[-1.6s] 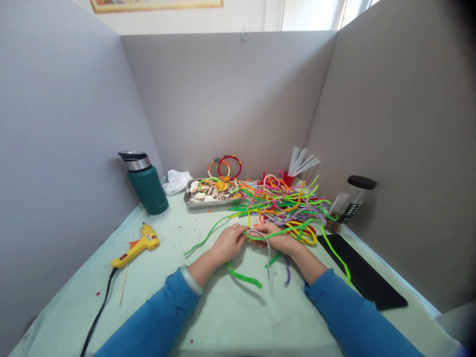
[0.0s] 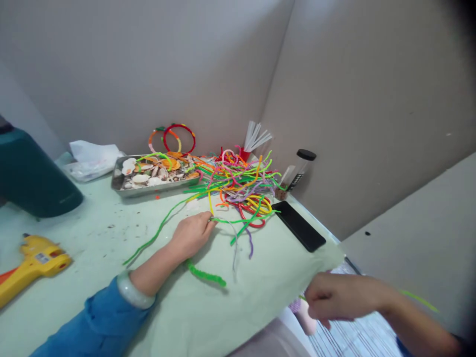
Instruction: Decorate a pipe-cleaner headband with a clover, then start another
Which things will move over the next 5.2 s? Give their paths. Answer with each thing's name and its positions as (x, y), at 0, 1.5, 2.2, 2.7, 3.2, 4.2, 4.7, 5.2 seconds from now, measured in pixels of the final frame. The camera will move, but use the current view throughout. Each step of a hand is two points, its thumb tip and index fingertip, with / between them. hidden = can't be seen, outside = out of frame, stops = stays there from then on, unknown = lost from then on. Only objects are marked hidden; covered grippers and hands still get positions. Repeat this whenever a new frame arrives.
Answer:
white headband partly wrapped in green: (205, 243) (212, 258) (205, 255) (200, 237) (202, 246) (197, 235) (183, 208) (196, 229)
long light green pipe cleaner: (249, 221) (244, 223) (249, 221) (249, 221) (257, 228) (256, 230) (242, 189) (238, 199)
left hand: (214, 222)/(210, 225) (216, 221)/(212, 225) (213, 220)/(210, 225) (212, 216)/(210, 222) (212, 220)/(211, 224) (208, 212)/(206, 219) (180, 193)/(183, 203) (197, 200)/(194, 210)

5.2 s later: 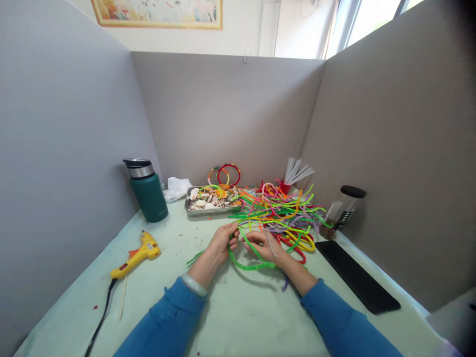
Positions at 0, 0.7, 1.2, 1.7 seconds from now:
white headband partly wrapped in green: (238, 248) (245, 254) (244, 259) (243, 264)
long light green pipe cleaner: (275, 227) (275, 254) (276, 260) (293, 291)
left hand: (241, 223)/(237, 232) (246, 234)/(248, 235) unknown
right hand: (245, 244)/(242, 244) (252, 234)/(242, 231) (261, 241)/(253, 245) (255, 237)/(251, 235)

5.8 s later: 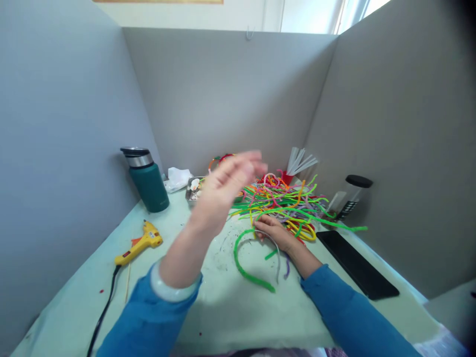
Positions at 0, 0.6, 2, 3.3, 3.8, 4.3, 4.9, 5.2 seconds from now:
long light green pipe cleaner: (309, 218) (306, 214) (274, 192) (292, 197) (290, 200) (294, 200) (290, 207) (285, 207)
left hand: (253, 191)/(256, 187) (255, 228)/(257, 233) (257, 230)/(253, 236) (258, 231)/(257, 237) (259, 229)/(258, 233) (256, 221)/(253, 220) (253, 219)/(252, 222) (251, 221)/(257, 220)

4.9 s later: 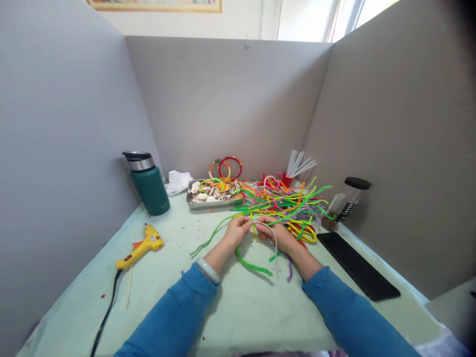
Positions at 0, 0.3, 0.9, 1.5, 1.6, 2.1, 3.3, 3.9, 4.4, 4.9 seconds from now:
long light green pipe cleaner: (290, 209) (286, 209) (283, 210) (278, 212) (277, 212) (282, 211) (288, 217) (288, 219) (289, 222) (295, 240)
left hand: (254, 221)/(253, 225) (252, 224)/(257, 222) (253, 223)/(258, 219) (251, 222)/(257, 218) (252, 223)/(257, 217) (252, 225)/(257, 217) (253, 223)/(259, 224) (255, 227)/(258, 233) (254, 226)/(256, 233) (255, 229)/(255, 238)

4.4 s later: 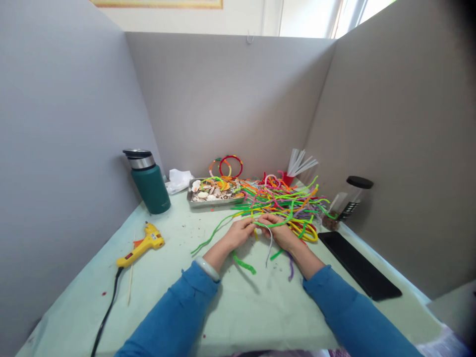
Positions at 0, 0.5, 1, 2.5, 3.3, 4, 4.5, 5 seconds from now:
white headband partly wrapped in green: (248, 238) (246, 239) (246, 239) (245, 248) stops
long light green pipe cleaner: (290, 221) (296, 239) (296, 239) (302, 249) (301, 252) (299, 263) (282, 261) (285, 214)
left hand: (254, 225)/(257, 232) (256, 228)/(256, 237) (257, 228)/(256, 239) (259, 238)/(256, 241) stops
right hand: (261, 219)/(257, 224) (259, 223)/(256, 222) (259, 224)/(255, 223) (261, 238)/(258, 241) (261, 239)/(259, 240) (258, 234)/(256, 234) (258, 223)/(262, 234) (267, 211)/(261, 226)

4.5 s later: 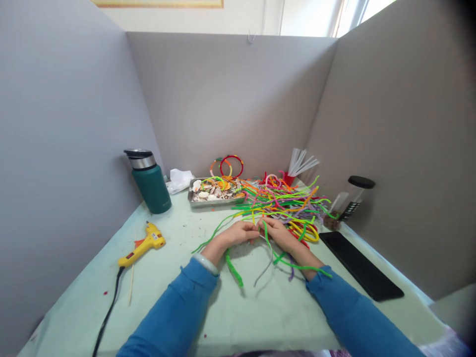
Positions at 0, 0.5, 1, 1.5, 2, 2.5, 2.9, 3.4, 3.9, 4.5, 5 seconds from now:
long light green pipe cleaner: (283, 261) (286, 214) (290, 220) (290, 220) (290, 222) (291, 226) (291, 226) (291, 221) (291, 221) (291, 221) (295, 230)
right hand: (259, 223)/(262, 233) (267, 211)/(261, 225) (258, 219)/(263, 231) stops

